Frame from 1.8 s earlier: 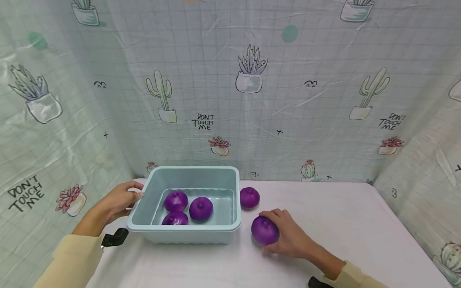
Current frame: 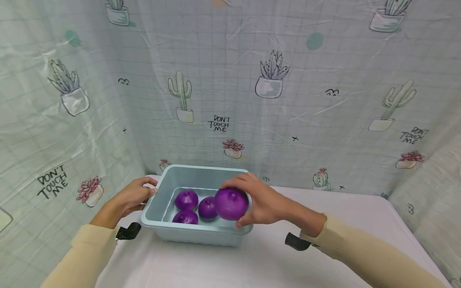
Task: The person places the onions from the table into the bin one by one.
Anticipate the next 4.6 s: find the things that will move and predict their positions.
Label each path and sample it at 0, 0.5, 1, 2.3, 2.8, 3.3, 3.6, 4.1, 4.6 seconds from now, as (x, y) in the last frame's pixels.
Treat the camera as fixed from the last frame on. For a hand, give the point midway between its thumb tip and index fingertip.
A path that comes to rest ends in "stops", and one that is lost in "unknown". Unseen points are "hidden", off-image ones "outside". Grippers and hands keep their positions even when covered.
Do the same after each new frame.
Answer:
purple onion: (231, 203) (214, 192) (204, 191) (211, 213) (210, 217) (211, 218) (210, 218) (213, 222) (213, 222)
right hand: (227, 210) (209, 197) (199, 197) (208, 219) (206, 219) (206, 220) (205, 220) (207, 219) (239, 188)

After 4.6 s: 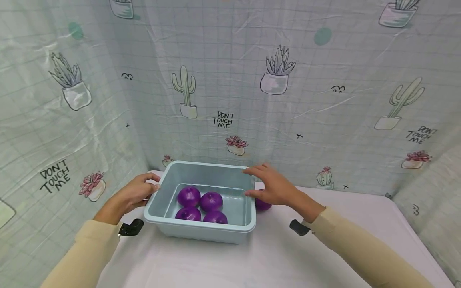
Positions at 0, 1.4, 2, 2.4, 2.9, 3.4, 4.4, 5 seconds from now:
purple onion: (262, 203) (271, 207) (271, 207) (273, 200) (262, 190) (251, 184) (236, 185) (236, 187)
right hand: (242, 185) (267, 208) (267, 208) (269, 201) (259, 192) (247, 185) (232, 187) (232, 188)

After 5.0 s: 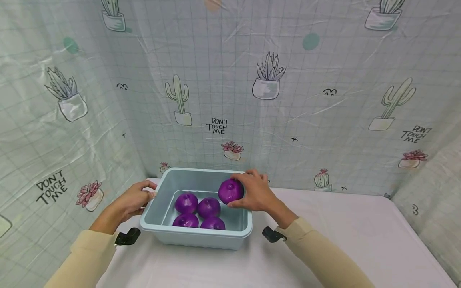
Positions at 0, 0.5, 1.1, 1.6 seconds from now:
purple onion: (231, 191) (232, 192) (231, 193) (232, 205)

